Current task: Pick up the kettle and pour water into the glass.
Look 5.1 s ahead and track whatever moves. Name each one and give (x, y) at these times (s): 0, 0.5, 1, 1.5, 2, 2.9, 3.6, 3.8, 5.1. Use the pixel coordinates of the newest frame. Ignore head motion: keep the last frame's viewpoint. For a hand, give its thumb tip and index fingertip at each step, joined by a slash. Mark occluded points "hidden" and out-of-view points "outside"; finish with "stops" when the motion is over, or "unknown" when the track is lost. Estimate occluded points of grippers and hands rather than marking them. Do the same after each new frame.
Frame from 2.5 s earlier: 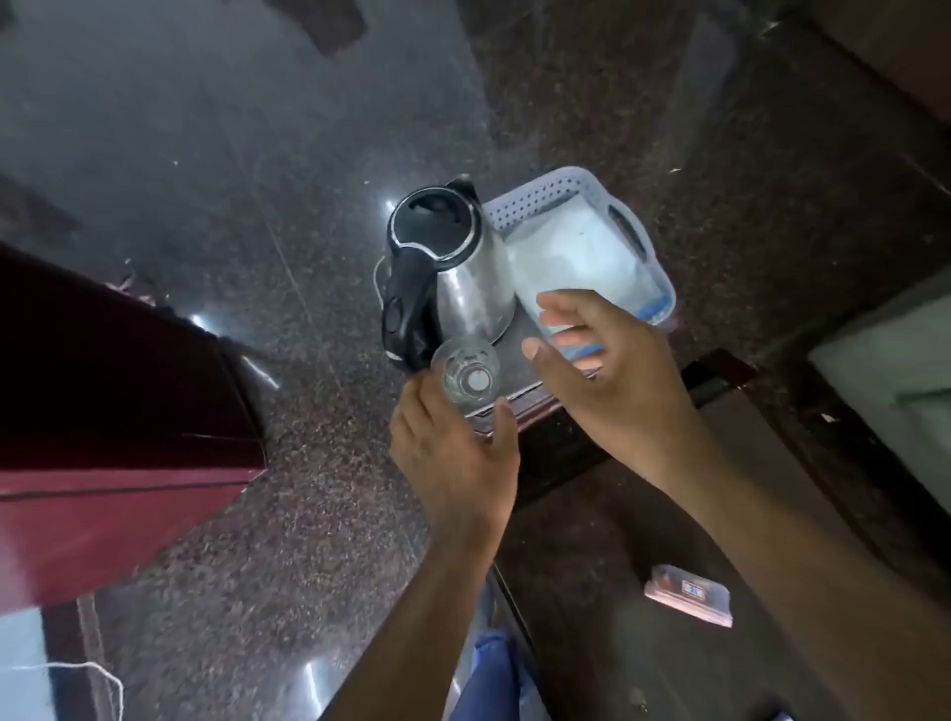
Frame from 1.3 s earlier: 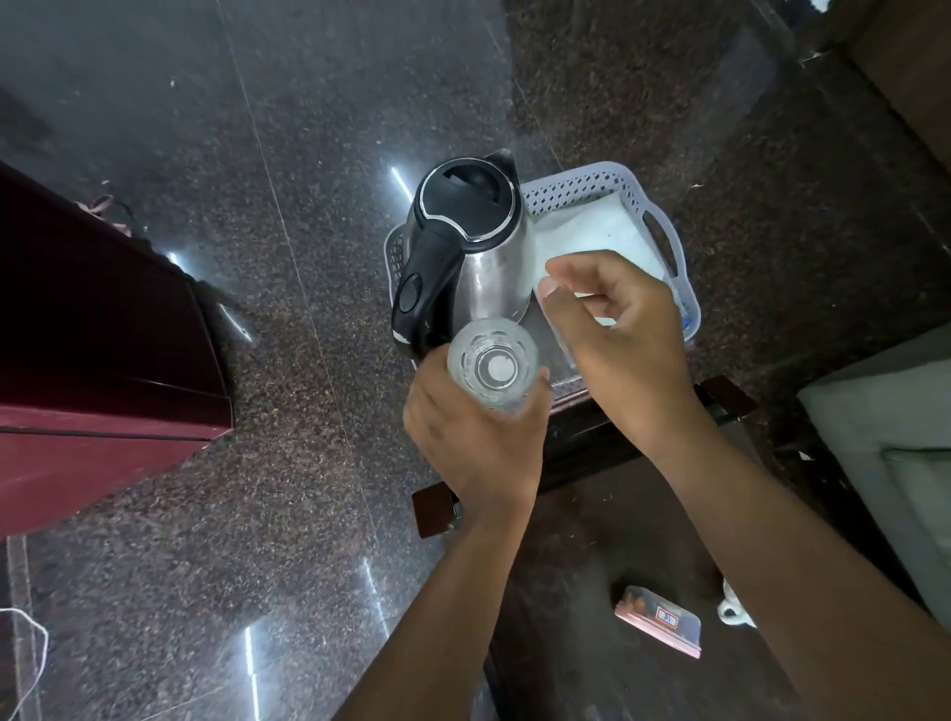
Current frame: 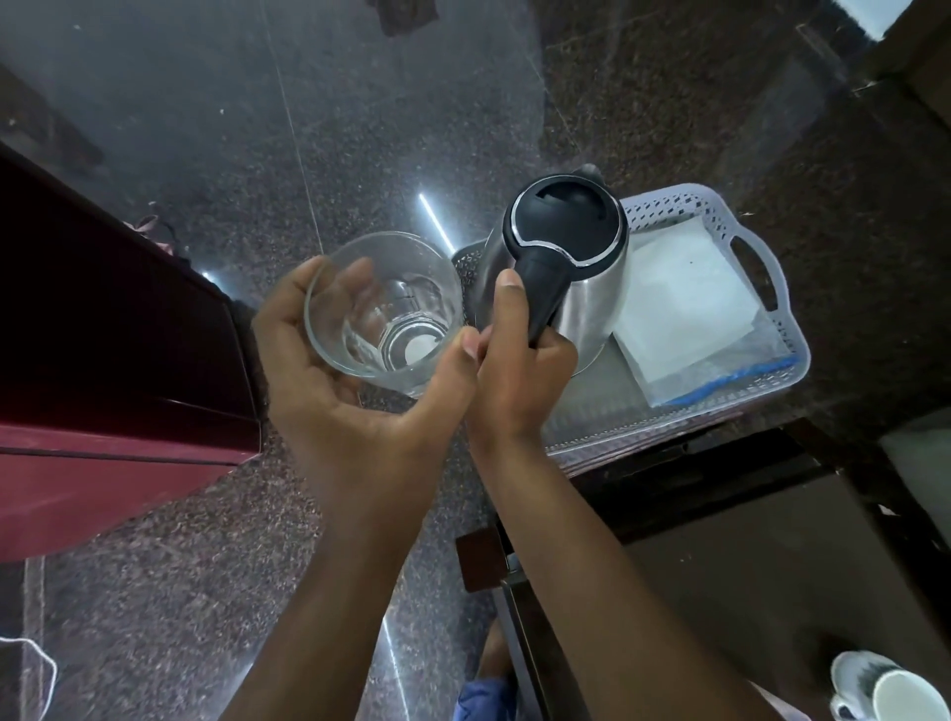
steel kettle with black handle: (556, 272) (553, 243) (934, 368) hidden hidden hidden hidden hidden hidden
clear drinking glass: (389, 312) (349, 296) (555, 266) outside outside outside outside outside outside
left hand: (460, 327)/(329, 271) (423, 315)/(282, 249) (678, 348)/(541, 132) outside outside outside outside outside outside
right hand: (501, 279)/(470, 328) (517, 264)/(492, 356) outside/(948, 686) unknown

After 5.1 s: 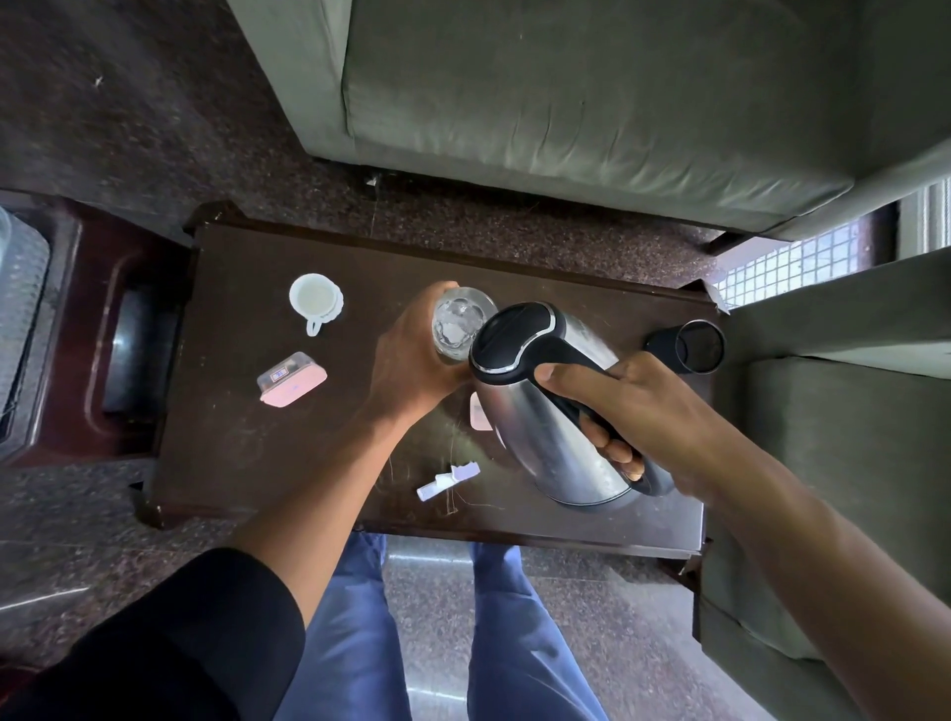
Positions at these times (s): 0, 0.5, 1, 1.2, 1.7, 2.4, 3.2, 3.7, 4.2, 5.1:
steel kettle with black handle: (550, 401) (544, 396) (538, 397) (540, 399) (541, 395) (544, 396) (542, 372) (575, 305) (575, 265) (517, 230)
clear drinking glass: (462, 323) (455, 317) (455, 318) (455, 319) (455, 323) (460, 321) (457, 308) (446, 303) (456, 320) (452, 333)
left hand: (492, 356)/(456, 284) (490, 350)/(448, 281) (486, 349)/(449, 280) (486, 352)/(449, 284) (488, 356)/(447, 287) (493, 352)/(453, 285) (489, 333)/(454, 273) (471, 331)/(435, 272) (480, 346)/(449, 295) (461, 353)/(415, 287)
right hand: (538, 373)/(606, 441) (529, 365)/(598, 432) (523, 365)/(586, 430) (524, 365)/(586, 431) (526, 361)/(593, 429) (531, 361)/(593, 431) (568, 381)/(622, 459) (620, 349)/(637, 428) (592, 309)/(611, 383) (535, 279)/(573, 355)

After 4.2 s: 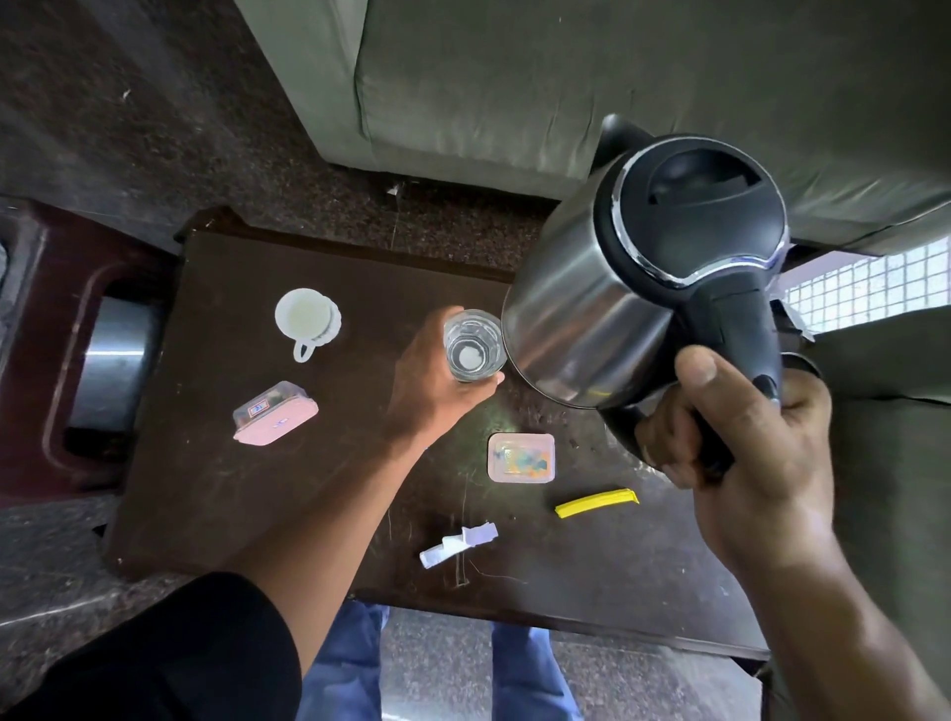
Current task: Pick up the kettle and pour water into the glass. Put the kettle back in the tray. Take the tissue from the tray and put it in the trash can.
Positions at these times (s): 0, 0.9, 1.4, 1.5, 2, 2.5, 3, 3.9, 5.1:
steel kettle with black handle: (646, 275) (574, 218) (66, 118) (58, 140) outside outside outside outside outside
left hand: (501, 379)/(464, 315) (475, 390)/(420, 304) (102, 316)/outside outside outside outside outside outside outside
right hand: (680, 349)/(699, 463) (583, 298)/(642, 421) outside/(10, 366) unknown

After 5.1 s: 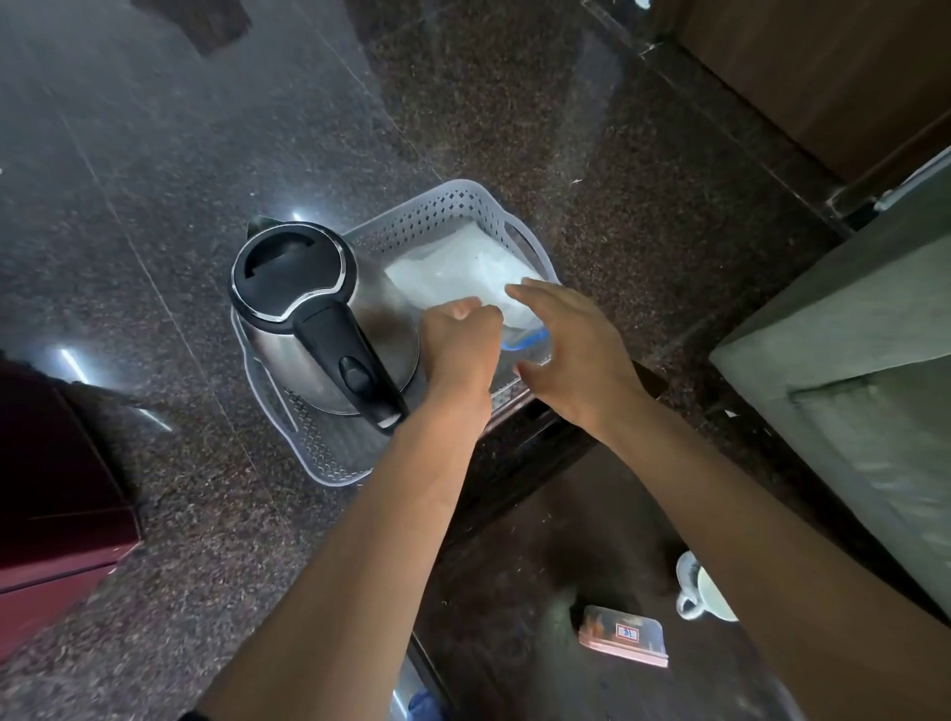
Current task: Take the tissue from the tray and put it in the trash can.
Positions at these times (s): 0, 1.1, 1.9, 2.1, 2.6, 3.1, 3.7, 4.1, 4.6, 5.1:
clear zip bag with blue seal: (464, 279) outside outside outside outside outside outside outside outside outside
stack of white tissues: (458, 274) outside outside outside outside outside outside outside outside outside
left hand: (488, 321)/(486, 313) outside outside outside outside outside outside outside outside outside

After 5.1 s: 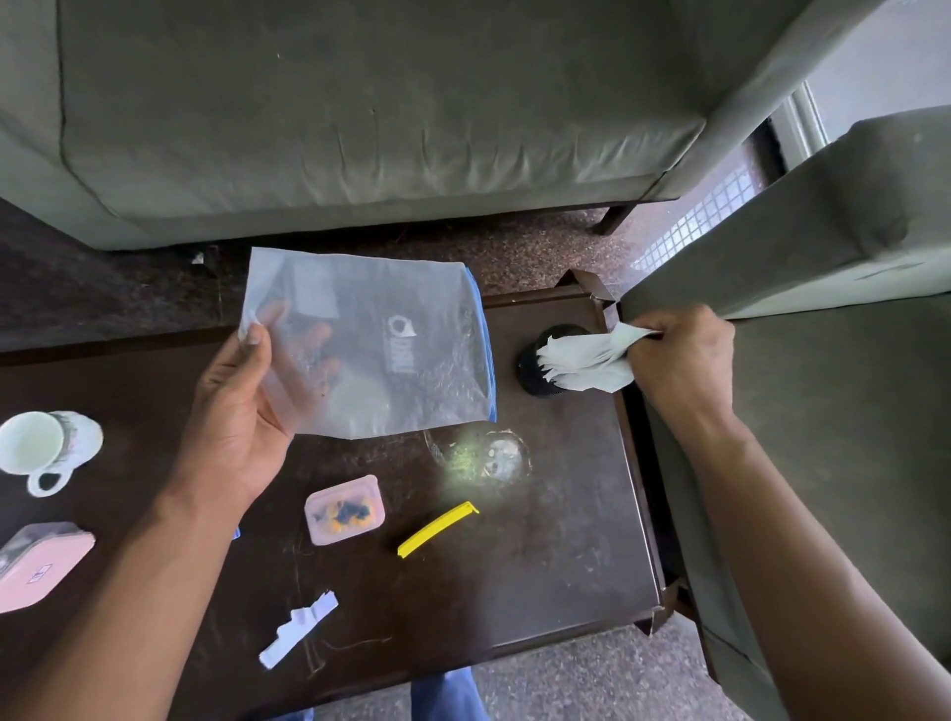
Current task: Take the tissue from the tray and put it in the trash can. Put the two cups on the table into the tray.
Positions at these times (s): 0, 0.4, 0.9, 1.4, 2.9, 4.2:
clear zip bag with blue seal: (369, 343) (368, 353) (335, 318) outside outside hidden
stack of white tissues: (594, 358) (569, 359) (610, 345) stops
left hand: (260, 330)/(289, 303) (259, 339)/(288, 312) (189, 298)/(205, 260) outside outside outside
right hand: (652, 359)/(624, 351) (599, 353)/(567, 328) (435, 282)/(478, 261) (69, 342)/(95, 317) outside outside

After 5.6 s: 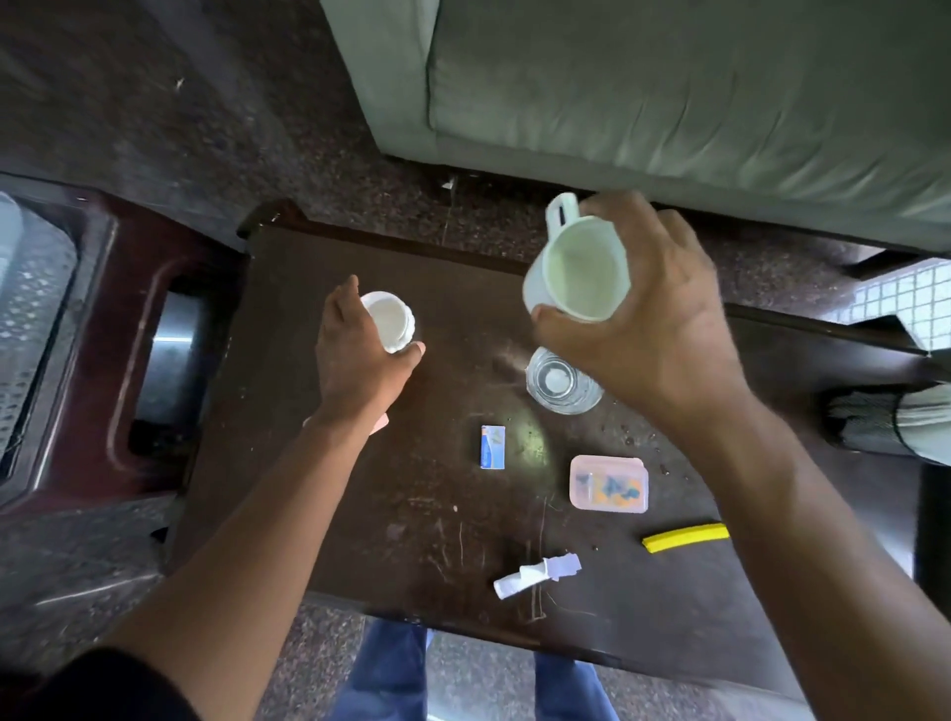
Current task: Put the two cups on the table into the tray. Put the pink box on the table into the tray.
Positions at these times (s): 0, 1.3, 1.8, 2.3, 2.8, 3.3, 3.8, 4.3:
white cup: (385, 321) outside outside outside outside outside outside hidden
white cup: (578, 271) outside outside outside outside outside outside hidden
left hand: (421, 346)/(349, 280) outside outside outside outside outside outside (491, 466)/(492, 410)
right hand: (539, 312)/(579, 228) outside outside outside outside outside (16, 241)/(14, 163) (603, 381)/(608, 334)

